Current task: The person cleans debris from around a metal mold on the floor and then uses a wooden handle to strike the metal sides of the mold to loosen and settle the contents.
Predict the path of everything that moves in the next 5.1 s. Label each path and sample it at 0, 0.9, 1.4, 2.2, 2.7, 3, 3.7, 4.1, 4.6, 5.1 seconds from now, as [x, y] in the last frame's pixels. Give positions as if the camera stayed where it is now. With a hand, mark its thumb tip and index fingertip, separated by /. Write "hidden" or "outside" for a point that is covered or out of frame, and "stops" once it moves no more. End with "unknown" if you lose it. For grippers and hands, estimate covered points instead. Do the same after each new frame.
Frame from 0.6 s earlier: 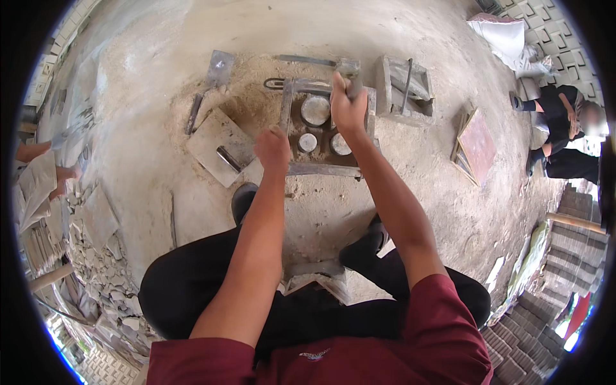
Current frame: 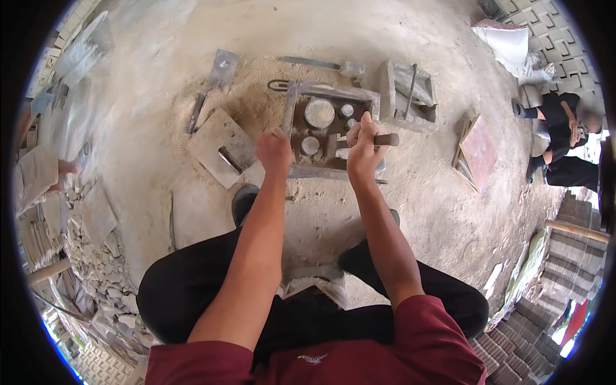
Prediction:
wooden-handled tamper: [362, 142] [336, 112] [318, 106] [319, 111] [312, 107] [312, 98] [284, 114] [273, 130] [285, 106] [289, 74]
left hand: [276, 129]/[278, 136] [280, 112]/[277, 104] [339, 86]/[329, 105] [327, 88]/[320, 101] [321, 80]/[313, 100] [325, 75]/[315, 95] [291, 87]/[293, 100] [272, 98]/[271, 113] [285, 74]/[284, 91] [295, 57]/[294, 75]
right hand: [364, 115]/[354, 138] [322, 105]/[331, 112] [392, 65]/[380, 53] [460, 135]/[462, 129] [451, 135]/[454, 133] [451, 146]/[454, 140] [439, 134]/[445, 126] [438, 130]/[445, 123] [455, 138]/[454, 132] [442, 130]/[443, 126]

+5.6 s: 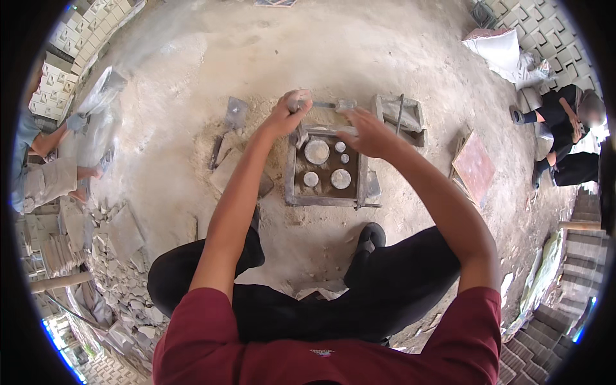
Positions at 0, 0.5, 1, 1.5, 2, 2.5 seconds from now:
wooden-handled tamper: [297, 116] [302, 125] [311, 115] [327, 116] [333, 119] [323, 125]
left hand: [311, 103]/[307, 97] [264, 113]/[265, 112] [287, 152]/[283, 156] stops
right hand: [338, 134]/[345, 112] [291, 128]/[302, 125] [305, 121]/[313, 118] [318, 123]/[324, 121] [326, 115]/[326, 121] [299, 119]/[303, 123]

